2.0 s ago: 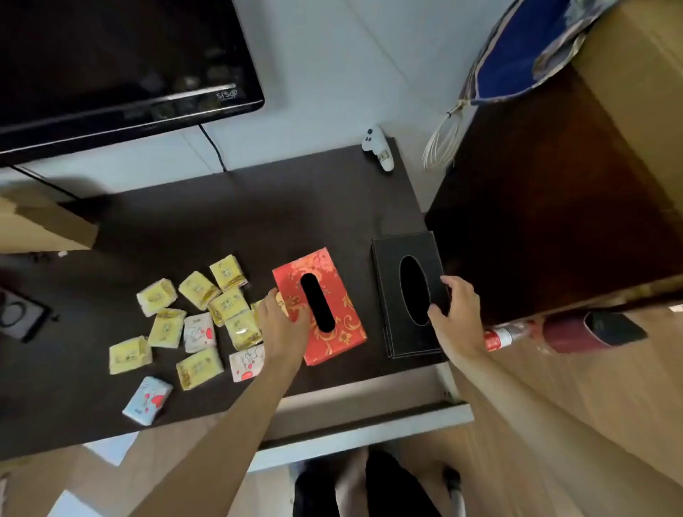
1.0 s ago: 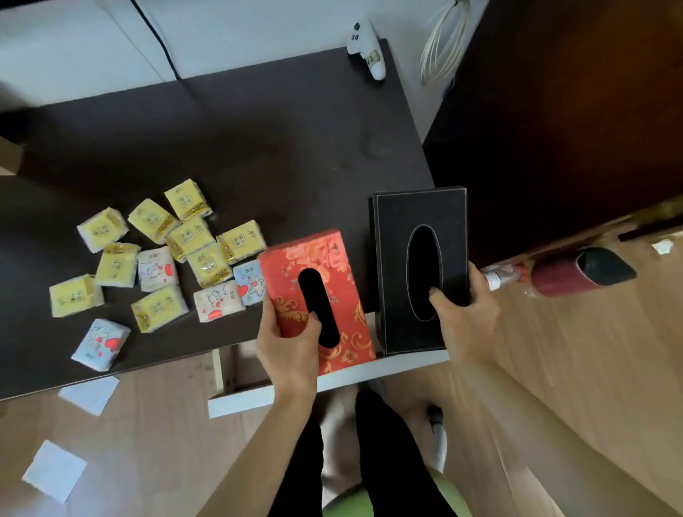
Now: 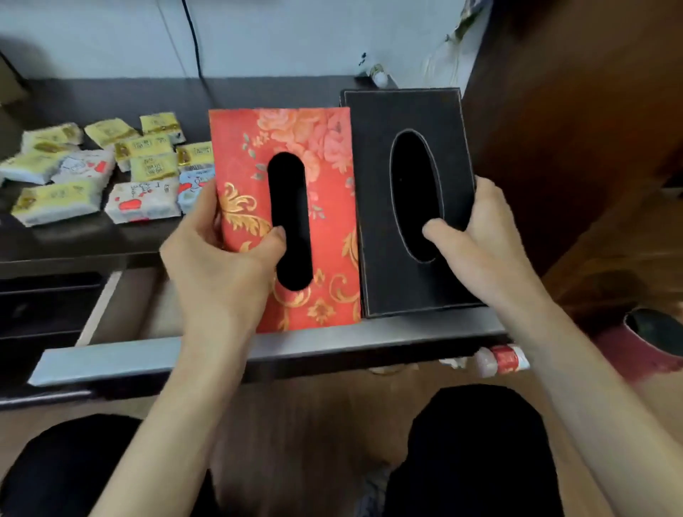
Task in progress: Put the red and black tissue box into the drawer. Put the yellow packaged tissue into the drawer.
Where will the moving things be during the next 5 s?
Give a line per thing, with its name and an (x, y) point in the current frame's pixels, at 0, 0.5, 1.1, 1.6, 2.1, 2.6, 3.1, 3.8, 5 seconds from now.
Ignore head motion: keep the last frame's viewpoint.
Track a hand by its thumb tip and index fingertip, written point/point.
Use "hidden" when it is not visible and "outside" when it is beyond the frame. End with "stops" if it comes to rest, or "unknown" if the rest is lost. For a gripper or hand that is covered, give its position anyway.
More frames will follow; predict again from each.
red floral tissue box: (288, 219) (299, 350) (308, 454) (315, 436) (315, 434) (323, 438) (308, 412) stops
black leather tissue box: (413, 200) (485, 393) outside (476, 480) (457, 420) (460, 430) (274, 382) stops
drawer with silver front: (277, 325) (283, 387) (281, 418) (305, 414) (307, 407) (312, 381) stops
yellow tissue pack: (143, 149) (143, 149) (143, 149) (143, 149) (143, 149) (143, 149) (143, 149) (144, 142) (290, 176)
yellow tissue pack: (195, 155) (195, 155) (195, 155) (195, 155) (195, 155) (195, 155) (195, 155) (197, 149) (317, 157)
left hand: (283, 231)/(264, 186) (287, 324)/(256, 306) (298, 412)/(267, 379) (311, 383)/(284, 288) (324, 348)/(316, 329) (329, 345)/(317, 334) (190, 260)/(203, 249) (127, 151)/(133, 135) (284, 193)/(286, 161)
right hand: (424, 222)/(434, 193) (450, 319)/(483, 258) (454, 387)/(495, 361) (436, 350)/(437, 290) (426, 331)/(402, 267) (423, 334)/(407, 277) (297, 224)/(271, 222) (197, 140)/(187, 126) (299, 169)/(331, 164)

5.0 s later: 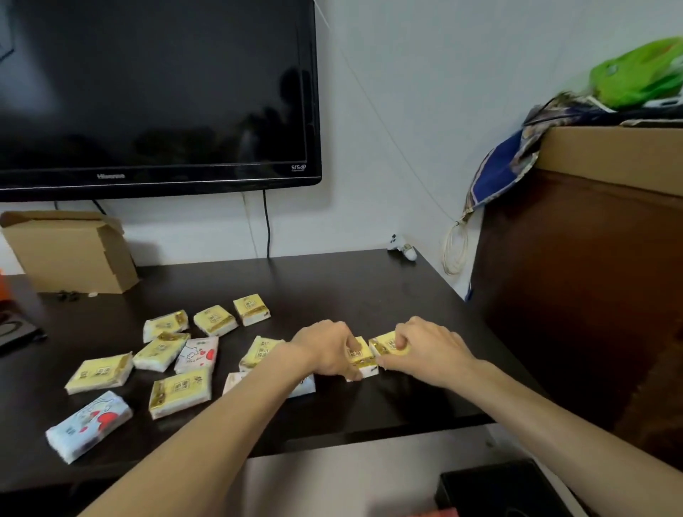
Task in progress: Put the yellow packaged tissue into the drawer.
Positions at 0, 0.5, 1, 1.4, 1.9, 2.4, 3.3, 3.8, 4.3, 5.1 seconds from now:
yellow tissue pack: (361, 356) (279, 482) outside outside outside stops
yellow tissue pack: (388, 345) (343, 448) outside outside stops
yellow tissue pack: (215, 320) (215, 320) (215, 320) (215, 320) (215, 320) (215, 320) (225, 318) (225, 310) (244, 489) outside
yellow tissue pack: (252, 309) (252, 309) (252, 309) (252, 309) (252, 309) (252, 309) (248, 308) (262, 298) (293, 464) outside
left hand: (362, 377)/(356, 343) outside/(280, 450) outside/(277, 504) outside/(279, 513) outside (226, 485)/(238, 443) (230, 331)/(219, 316) (233, 324)/(225, 294) outside/(255, 427) outside
right hand: (375, 357)/(400, 351) (348, 497)/(340, 423) outside outside/(319, 512) outside (279, 489)/(272, 446) (248, 326)/(237, 294) (252, 314)/(252, 282) (280, 489)/(300, 445) outside

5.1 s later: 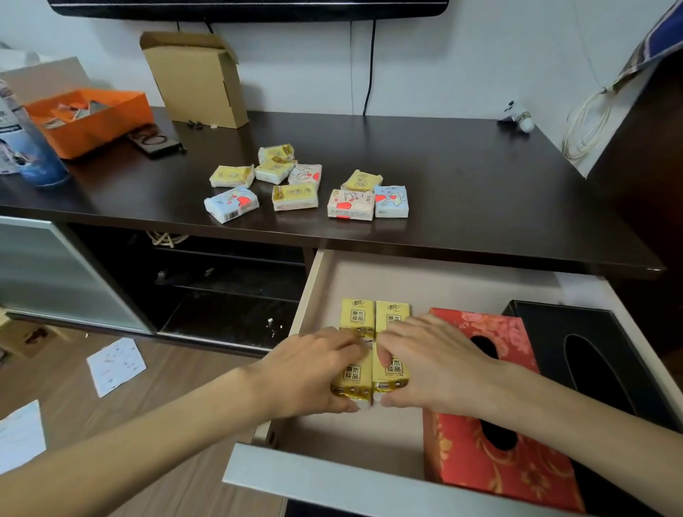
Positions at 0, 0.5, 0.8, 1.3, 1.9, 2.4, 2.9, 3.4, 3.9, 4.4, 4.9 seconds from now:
yellow tissue pack: (353, 375) (349, 373) (353, 374) (355, 368) (356, 362) stops
yellow tissue pack: (232, 176) (232, 176) (232, 176) (232, 176) (232, 176) (238, 174) (269, 173) (302, 171) (426, 231) (383, 286) (348, 409)
yellow tissue pack: (295, 196) (295, 196) (295, 196) (295, 196) (295, 196) (295, 196) (291, 190) (380, 157) (470, 214) (446, 238) (399, 392)
left hand: (362, 405)/(371, 346) (349, 383)/(368, 317) (351, 380)/(362, 326) (354, 374)/(367, 325) (350, 303)/(356, 279) (243, 158)/(241, 158) (248, 176)/(231, 169) (314, 178)/(296, 146) (439, 248)/(436, 201) (400, 315)/(400, 264) (357, 450)/(368, 377)
right hand: (374, 403)/(385, 366) (392, 379)/(383, 315) (394, 392)/(393, 335) (387, 386)/(396, 336) (369, 297)/(375, 290) (297, 158)/(293, 160) (283, 201)/(275, 176) (386, 176)/(359, 148) (504, 223)/(466, 194) (436, 258)/(438, 228) (388, 430)/(380, 357)

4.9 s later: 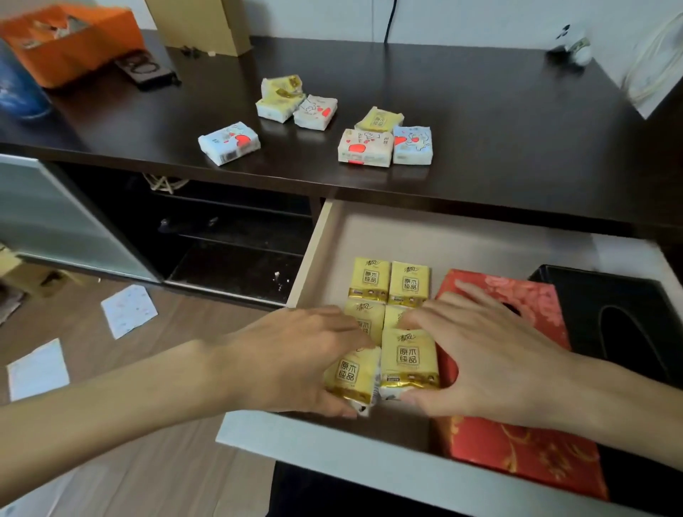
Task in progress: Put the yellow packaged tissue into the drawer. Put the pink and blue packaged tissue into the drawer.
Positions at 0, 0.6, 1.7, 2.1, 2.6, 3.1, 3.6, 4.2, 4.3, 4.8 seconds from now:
yellow tissue pack: (352, 373) (348, 392) (355, 381) stops
yellow tissue pack: (409, 360) (401, 402) (408, 386) stops
pink cartoon tissue pack: (315, 112) (315, 112) (315, 112) (315, 112) (322, 116) (342, 157) (390, 162) (400, 203) (380, 227) (377, 273)
pink cartoon tissue pack: (365, 147) (365, 147) (365, 147) (365, 147) (367, 144) (442, 134) (499, 164) (484, 183) (462, 219) (414, 275)
left hand: (359, 416)/(375, 340) (365, 396)/(373, 352) (363, 292)/(367, 258) (312, 105)/(314, 101) (325, 126)/(326, 114) (346, 178)/(344, 166) (401, 192)/(400, 119) (409, 231)/(411, 174) (387, 257)/(395, 201) (378, 295)/(393, 243)
right hand: (395, 401)/(389, 321) (402, 376)/(415, 372) (380, 282)/(390, 270) (389, 98)/(380, 101) (356, 155)/(353, 123) (433, 148)/(446, 103) (548, 178)/(508, 132) (480, 204)/(486, 146) (466, 251)/(458, 175) (421, 300)/(401, 253)

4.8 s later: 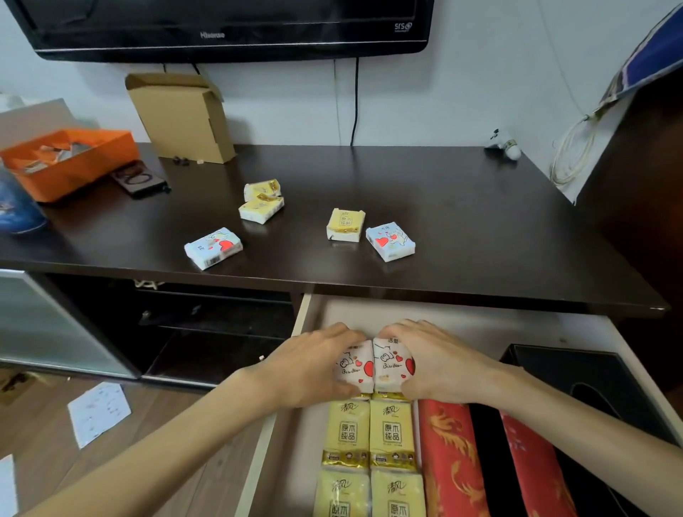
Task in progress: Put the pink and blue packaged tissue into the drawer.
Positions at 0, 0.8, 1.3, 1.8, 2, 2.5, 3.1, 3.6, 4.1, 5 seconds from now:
blue cartoon tissue pack: (212, 247) (212, 247) (230, 243) (290, 265) (306, 269) (338, 418) (350, 434) (346, 431) (358, 428) (344, 455)
blue cartoon tissue pack: (390, 241) (390, 241) (381, 242) (378, 259) (374, 259) (392, 408) (395, 433) (395, 434) stops
left hand: (360, 389)/(371, 334) (337, 328)/(341, 310) (243, 264)/(236, 237) (298, 282)/(300, 247) (313, 291)/(309, 242) (344, 457)/(357, 380) (358, 470)/(367, 388) (331, 360)/(328, 337) (384, 454)/(333, 409) (337, 454)/(372, 430)
right hand: (403, 390)/(379, 342) (371, 314)/(359, 306) (367, 255)/(373, 228) (375, 274)/(370, 238) (370, 282)/(367, 240) (384, 459)/(376, 375) (391, 470)/(385, 406) (365, 290)/(364, 285) (380, 465)/(384, 432) (381, 449)/(383, 430)

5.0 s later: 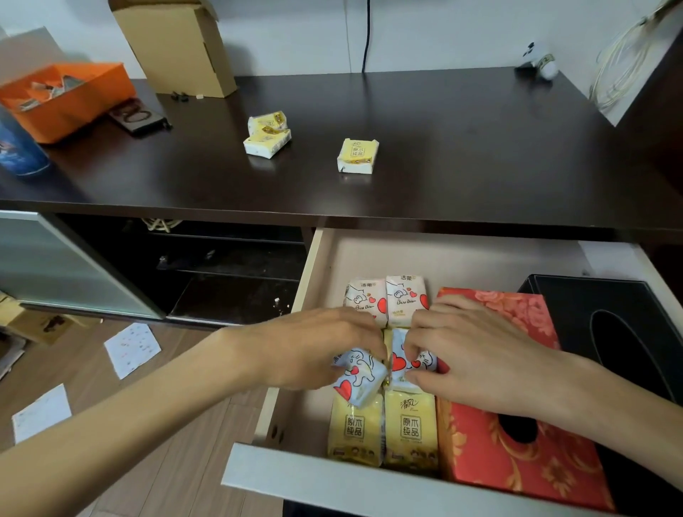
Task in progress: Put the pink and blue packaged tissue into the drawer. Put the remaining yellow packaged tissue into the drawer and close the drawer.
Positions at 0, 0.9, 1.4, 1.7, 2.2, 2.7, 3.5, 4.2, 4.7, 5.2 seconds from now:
yellow tissue pack: (267, 142) (267, 142) (267, 142) (267, 142) (290, 147) (310, 174) (328, 215) hidden hidden hidden
yellow tissue pack: (357, 156) (357, 156) (357, 156) (357, 156) (356, 154) (365, 169) (390, 236) hidden hidden hidden
blue cartoon tissue pack: (359, 375) (363, 360) (361, 350) stops
left hand: (352, 374)/(386, 353) (354, 386)/(374, 334) (345, 319)/(353, 279) (296, 171)/(294, 150) (290, 157)/(281, 161) (293, 164)/(302, 137) (334, 233)/(335, 185) unknown
right hand: (395, 368)/(397, 354) (404, 382)/(393, 345) (379, 289)/(392, 281) (362, 171)/(360, 159) (353, 171)/(361, 159) (367, 189)/(374, 167) (387, 255)/(381, 221) unknown

